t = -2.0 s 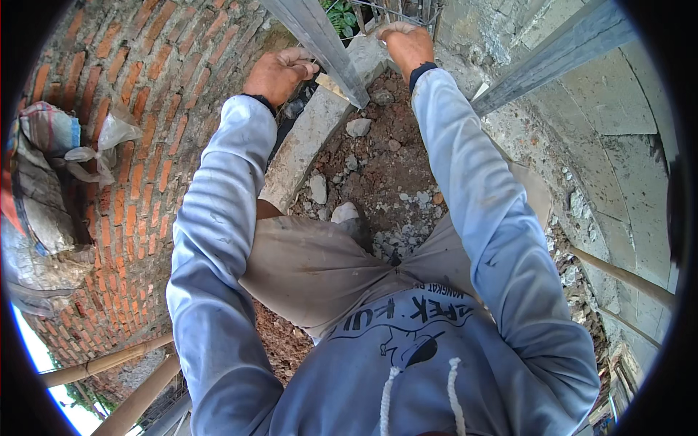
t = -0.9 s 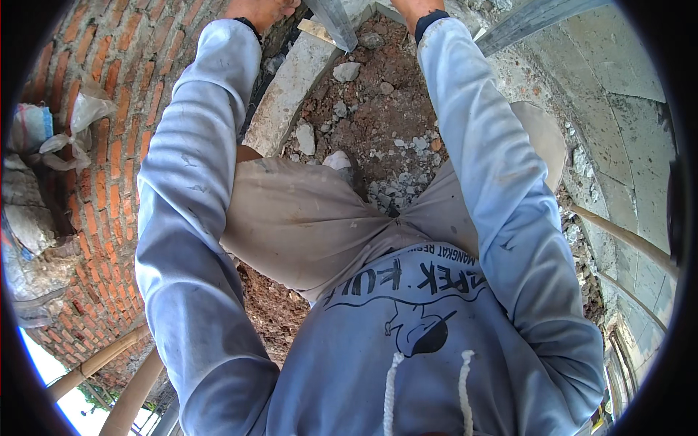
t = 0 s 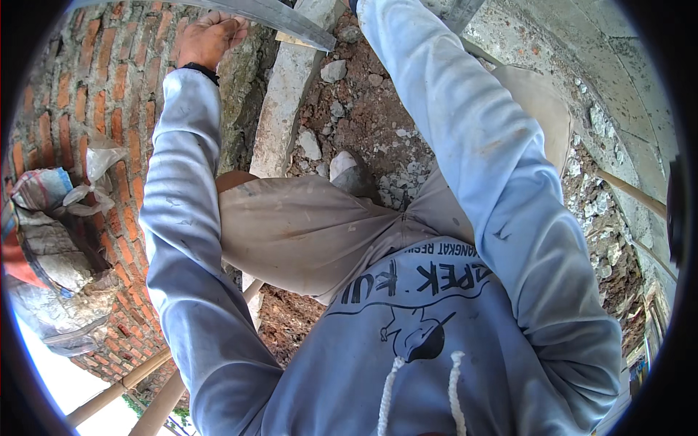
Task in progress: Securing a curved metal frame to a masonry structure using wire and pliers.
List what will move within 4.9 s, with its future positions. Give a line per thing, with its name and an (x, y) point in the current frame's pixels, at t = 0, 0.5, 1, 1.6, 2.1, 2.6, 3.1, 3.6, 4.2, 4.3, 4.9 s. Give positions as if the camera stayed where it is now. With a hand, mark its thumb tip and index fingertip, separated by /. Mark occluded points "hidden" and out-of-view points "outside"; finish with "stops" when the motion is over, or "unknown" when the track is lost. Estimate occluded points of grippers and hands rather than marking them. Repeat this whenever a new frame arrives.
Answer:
thin white string: (231, 39) (229, 40) (231, 40) (227, 40) (242, 43) (252, 42) (249, 37) stops
left hand: (237, 18)/(240, 18) (232, 21)/(237, 19) (233, 21)/(239, 18) (233, 25)/(235, 24) (246, 36)/(241, 41) (255, 35)/(242, 33) (245, 31)/(240, 29) (234, 36)/(244, 28) (243, 43)/(254, 36) (244, 44)/(254, 37) (245, 33)/(251, 36)
right hand: outside outside (289, 19)/(285, 21) (277, 47)/(273, 39) (266, 67)/(260, 53) (262, 66)/(256, 52) (258, 66)/(254, 52) (257, 60)/(245, 42) (253, 58)/(244, 48) (253, 59)/(246, 52) (265, 49)/(262, 42)

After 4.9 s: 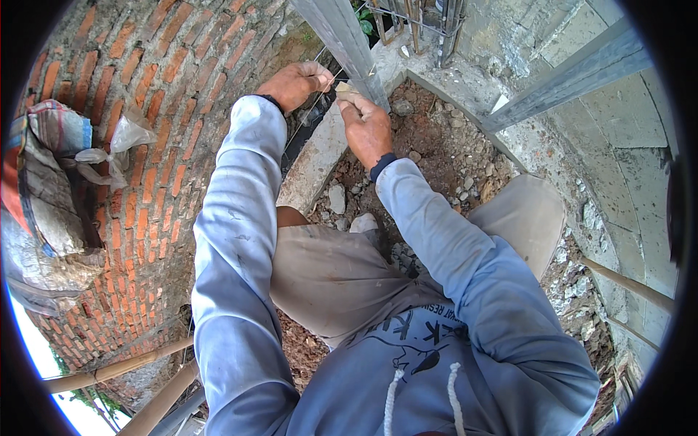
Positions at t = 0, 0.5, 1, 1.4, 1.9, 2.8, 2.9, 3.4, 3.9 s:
thin white string: (332, 81) (331, 85) (329, 85) (331, 85) (328, 88) (325, 79) (327, 79) (314, 75) (315, 74)
left hand: (329, 79)/(330, 83) (323, 88)/(327, 91) (323, 84)/(327, 87) (324, 95)/(330, 96) (329, 102)/(332, 103) (329, 69)/(333, 67) (327, 68)/(331, 67) (319, 63)/(328, 64) (317, 64)/(326, 62)
right hand: (343, 102)/(339, 94) (367, 89)/(362, 90) (353, 98)/(349, 98) (376, 81)/(373, 83) (368, 77)/(367, 81) (372, 76)/(371, 81) (373, 76)/(371, 80) (376, 66)/(370, 68) (376, 67)/(369, 67)

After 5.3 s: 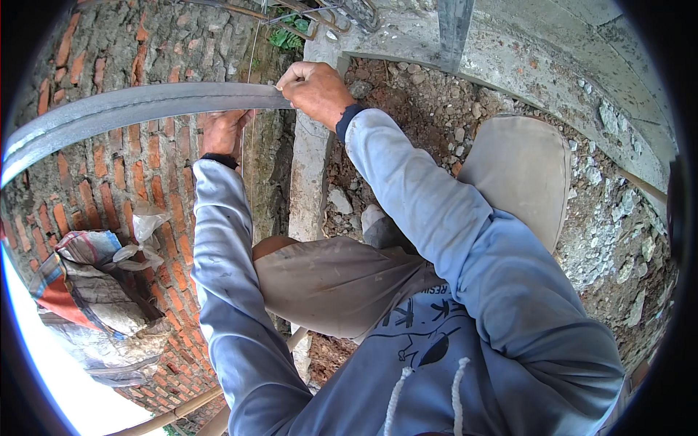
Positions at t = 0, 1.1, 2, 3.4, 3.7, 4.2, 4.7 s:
thin white string: (245, 120) (244, 121) (244, 118) (263, 126) (262, 127) (262, 121) (263, 113)
left hand: (241, 102)/(241, 92) (242, 103)/(246, 93) (242, 101)/(244, 93) (269, 130)/(283, 127) (267, 128)/(276, 127) (258, 119)/(265, 117) (246, 103)/(252, 100)

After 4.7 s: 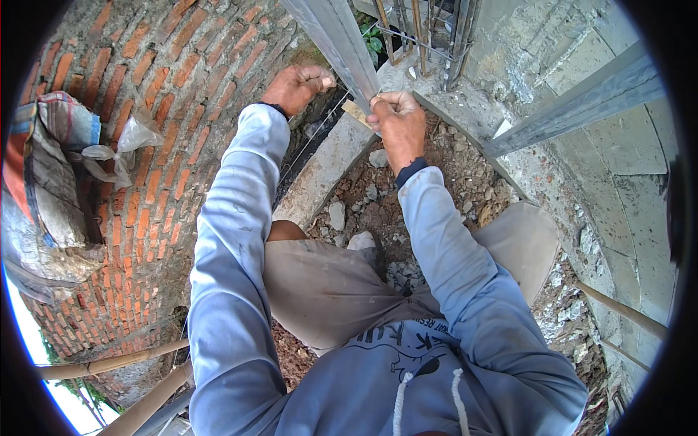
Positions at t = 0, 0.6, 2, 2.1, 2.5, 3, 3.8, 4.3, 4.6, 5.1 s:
left hand: (329, 82)/(332, 82) (334, 72)/(340, 57) (334, 90)/(343, 82) (340, 93)/(348, 84) (365, 109)/(361, 87) (365, 110)/(362, 88) (361, 110)/(358, 86) (379, 112)/(367, 90) (380, 109)/(365, 86) (364, 111)/(359, 83)
right hand: (375, 99)/(378, 101) (386, 71)/(387, 78) (369, 73)/(365, 74) (375, 74)/(371, 75) (382, 81)/(383, 78) (385, 99)/(387, 97) (375, 110)/(377, 100) (385, 112)/(378, 98) stops

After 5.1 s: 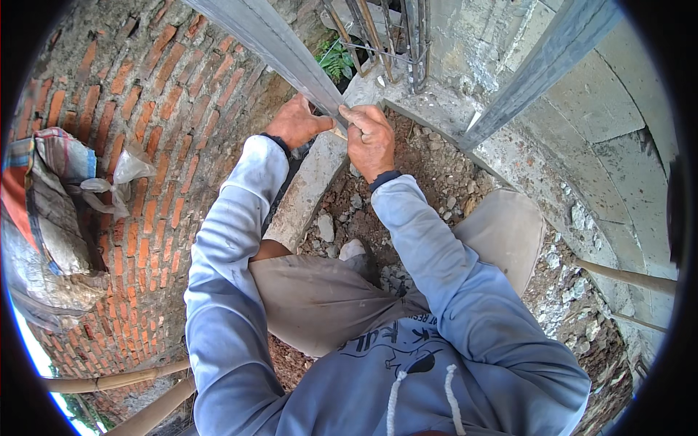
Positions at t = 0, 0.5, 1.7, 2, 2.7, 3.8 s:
left hand: (333, 123)/(327, 99) (327, 121)/(317, 97) (324, 120)/(311, 90) (327, 121)/(316, 94) (323, 128)/(317, 102) (324, 130)/(320, 106)
right hand: (355, 124)/(343, 110) (350, 123)/(343, 111) (339, 120)/(344, 110) (338, 122)/(344, 110) (344, 114)/(349, 105) (384, 145)/(385, 129)

